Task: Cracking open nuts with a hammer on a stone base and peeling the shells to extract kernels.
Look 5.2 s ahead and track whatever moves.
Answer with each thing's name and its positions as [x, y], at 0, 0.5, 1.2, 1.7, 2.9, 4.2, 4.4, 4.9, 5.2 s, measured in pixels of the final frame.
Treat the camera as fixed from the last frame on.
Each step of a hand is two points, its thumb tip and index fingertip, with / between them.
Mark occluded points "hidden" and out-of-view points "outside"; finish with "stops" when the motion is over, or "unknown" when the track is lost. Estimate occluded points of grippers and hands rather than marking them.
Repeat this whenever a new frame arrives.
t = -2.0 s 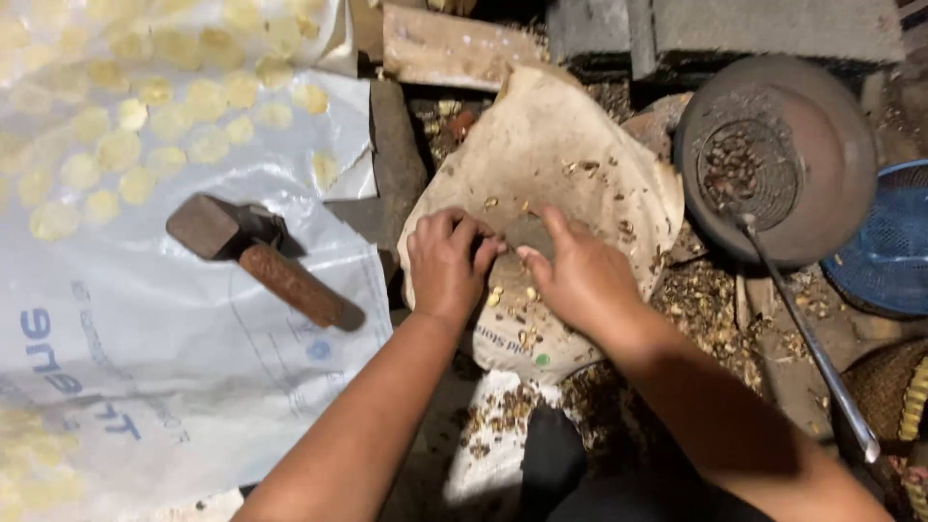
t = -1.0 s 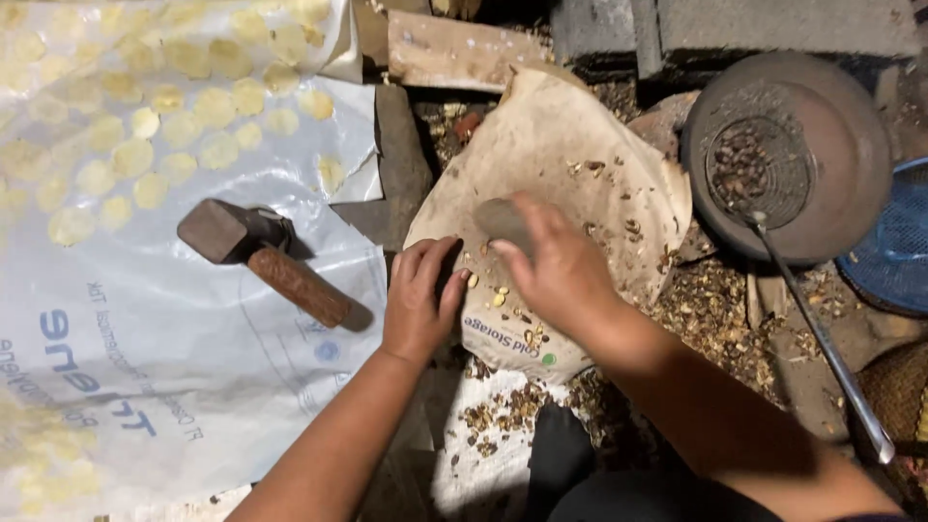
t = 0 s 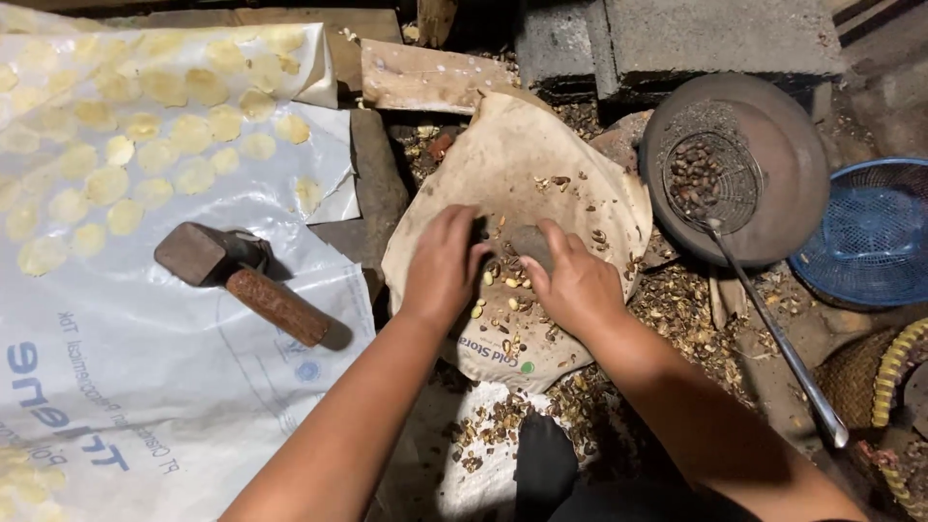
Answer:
round grey stone: [531, 244] [482, 225] [513, 226] [568, 209] [582, 215] stops
handful of pale peeled kernels: [493, 290] [493, 290] [493, 290] [493, 290] hidden [644, 298] [682, 312] hidden hidden
left hand: [481, 251]/[473, 212] [489, 304]/[451, 236] [489, 311]/[468, 249] [489, 250]/[497, 233] [520, 276]/[528, 270] [532, 279]/[519, 261] [573, 301]/[549, 281] [495, 272]/[502, 271] [435, 249]/[441, 272]
right hand: [527, 268]/[538, 227] [487, 244]/[486, 205] [510, 252]/[511, 208] [564, 263]/[552, 258] [573, 283]/[562, 275] [576, 266]/[574, 307] [573, 270]/[569, 303] [585, 277]/[572, 266] [524, 285]/[520, 283]

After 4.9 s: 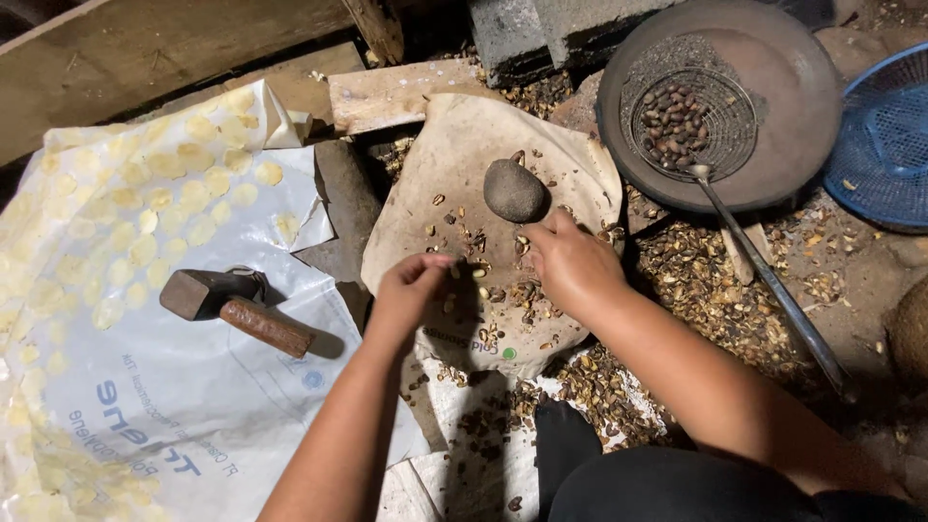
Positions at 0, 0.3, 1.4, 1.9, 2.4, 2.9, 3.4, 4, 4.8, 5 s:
wooden-handled iron hammer: [235, 310] [235, 310] [235, 310] [235, 310] [235, 310] [235, 310] [235, 310] [235, 310] [161, 194] [75, 157]
handful of pale peeled kernels: hidden hidden hidden [446, 293] [446, 315] [326, 284] [397, 298] hidden hidden [289, 220]
left hand: [439, 267]/[449, 264] [376, 257]/[387, 276] [413, 292]/[421, 285] [465, 296]/[458, 285] [427, 283]/[447, 285] [309, 267]/[312, 264] [374, 281]/[391, 267] [162, 224]/[195, 205] [274, 223]/[271, 222] [266, 230]/[259, 230]
right hand: [528, 254]/[519, 246] [482, 273]/[480, 271] [472, 282]/[471, 274] [466, 275]/[463, 298] [469, 265]/[466, 260] [489, 290]/[489, 289] [452, 313]/[447, 309] [274, 267]/[265, 262] [221, 204]/[255, 223] [159, 177]/[200, 205]

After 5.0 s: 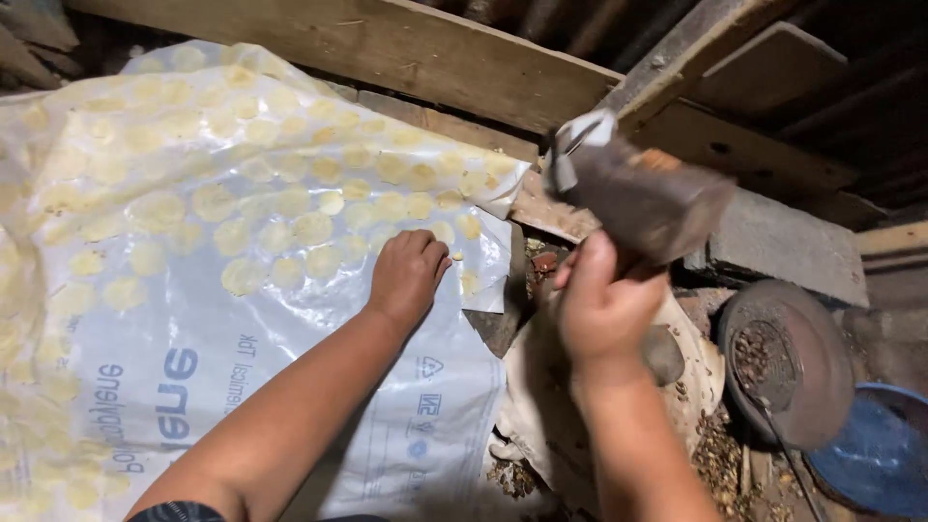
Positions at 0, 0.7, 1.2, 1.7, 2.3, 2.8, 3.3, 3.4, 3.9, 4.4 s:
wooden-handled iron hammer: [631, 218] [465, 248] [521, 213] [454, 244] [412, 258] [458, 229] [382, 267] [374, 267] [370, 300] [296, 234]
handful of pale peeled kernels: [455, 257] hidden hidden [372, 270] [369, 275] [365, 279] hidden hidden hidden [313, 294]
left hand: [450, 261]/[441, 256] [420, 262]/[412, 255] [427, 265]/[415, 243] [378, 281]/[369, 273] [369, 284]/[361, 277] [367, 288]/[353, 262] [326, 296]/[331, 281] [332, 289]/[329, 266] [309, 320]/[307, 309] [323, 300]/[306, 292]
right hand: [579, 236]/[563, 268] [471, 264]/[497, 258] [482, 235]/[506, 241] [445, 277]/[474, 277] [422, 285]/[451, 286] [442, 271]/[447, 271] [401, 294]/[430, 284] [393, 284]/[426, 284] [382, 311]/[414, 292] [363, 245]/[353, 273]

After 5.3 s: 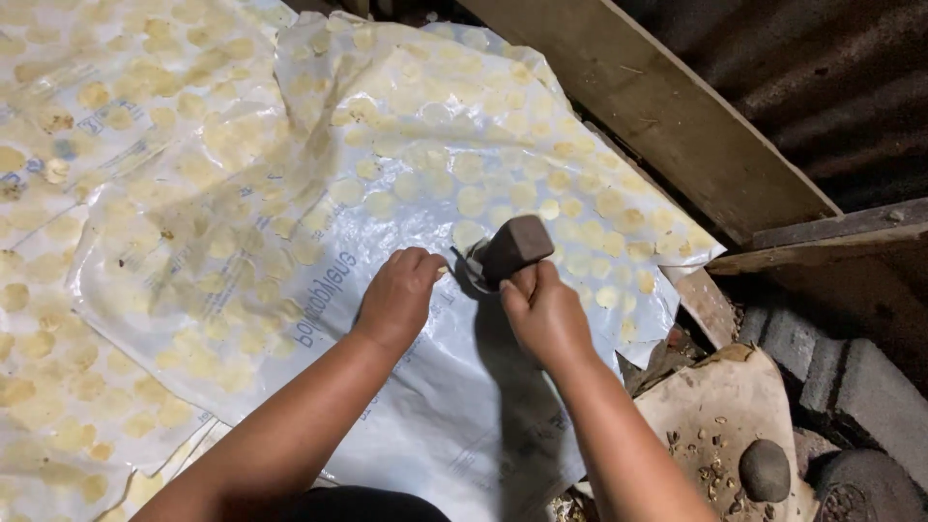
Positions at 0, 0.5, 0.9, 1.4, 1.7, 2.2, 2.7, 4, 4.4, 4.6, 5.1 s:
wooden-handled iron hammer: [516, 258] [533, 275] [509, 267] [615, 237] [597, 265] [597, 265] [597, 265] [597, 265] [597, 265] [597, 265] [620, 232]
single pale kernel: hidden hidden hidden hidden hidden hidden hidden [535, 408] [516, 383] [503, 351] [470, 277]
left hand: [438, 268]/[440, 261] [453, 251]/[454, 230] [442, 233]/[426, 189] [440, 253]/[423, 204] [425, 256]/[418, 211] [410, 290]/[423, 244] [516, 396]/[539, 382] [521, 410]/[526, 404] [511, 350]/[525, 370] [508, 360]/[527, 359] [403, 223]/[413, 216]
right hand: [506, 288]/[531, 287] [526, 303]/[548, 289] [502, 298]/[530, 289] [595, 263]/[618, 269] [660, 365]/[666, 358] [747, 520]/[741, 518] [691, 498]/[700, 500] [550, 415]/[543, 415] [523, 405]/[532, 371] [543, 404]/[545, 405] [599, 247]/[625, 257]

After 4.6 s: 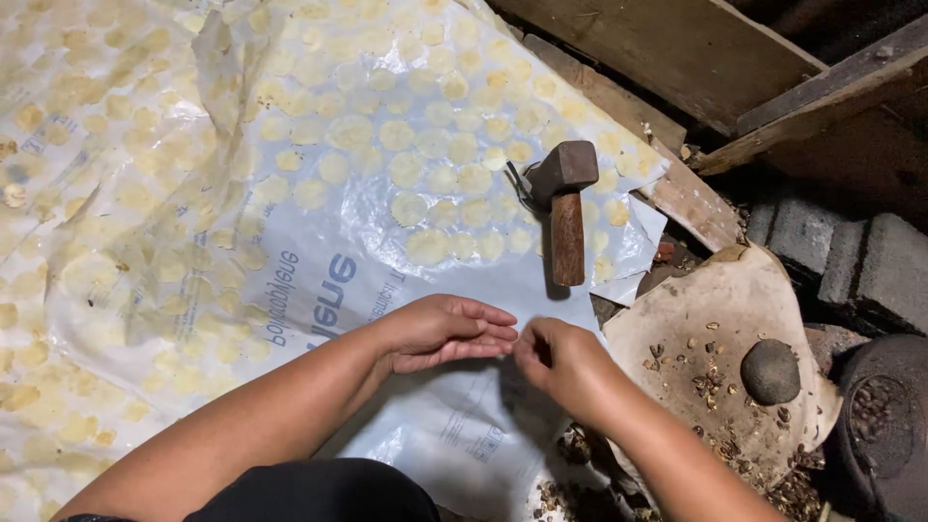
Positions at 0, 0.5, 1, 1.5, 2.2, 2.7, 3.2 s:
wooden-handled iron hammer: [564, 203] [581, 175] [463, 182] [402, 163] [665, 294] [741, 364] [608, 274]
single pale kernel: [477, 321] [433, 255] [392, 195] hidden hidden hidden hidden
left hand: [484, 329]/[508, 324] [355, 217]/[365, 208] [388, 206]/[386, 199] [257, 240]/[253, 217] [149, 299]/[130, 272] [277, 248]/[250, 217] [492, 204]/[483, 157]
right hand: [522, 365]/[525, 365] [561, 196]/[594, 200] [456, 208]/[485, 211] [406, 185]/[430, 182] [659, 297]/[656, 310] [720, 366]/[713, 369] [589, 308]/[616, 297]

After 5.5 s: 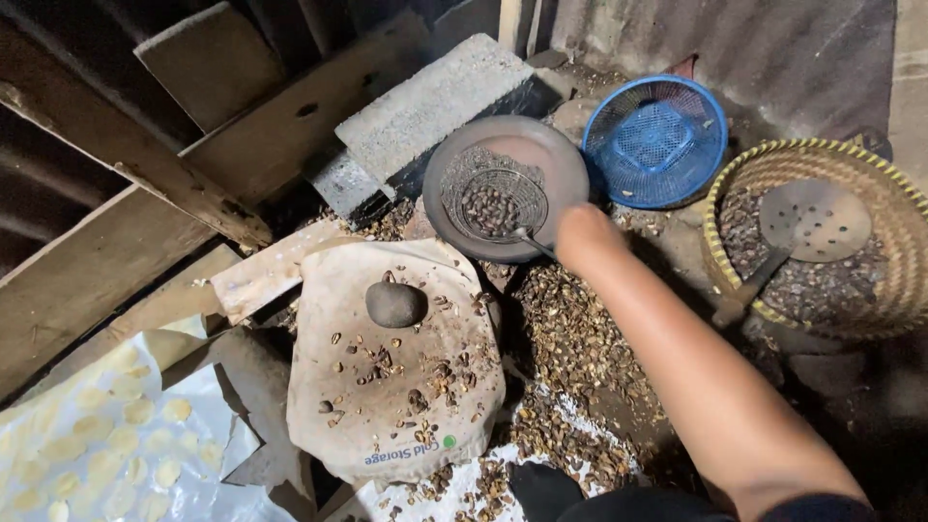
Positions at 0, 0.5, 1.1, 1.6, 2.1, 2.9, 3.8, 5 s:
round grey stone: [396, 304] [396, 304] [396, 304] [396, 304] [373, 321] [363, 368] [339, 377] [326, 383]
handful of roasted brown nuts: [490, 207] [480, 203] [473, 208] [322, 420] [350, 403] [308, 399] hidden hidden
right hand: [566, 237]/[568, 241] [464, 209]/[493, 202] [474, 221]/[479, 220] [338, 377]/[322, 362] [358, 343]/[355, 308] [345, 390]/[342, 357] [325, 400]/[315, 368] [309, 398]/[303, 370]

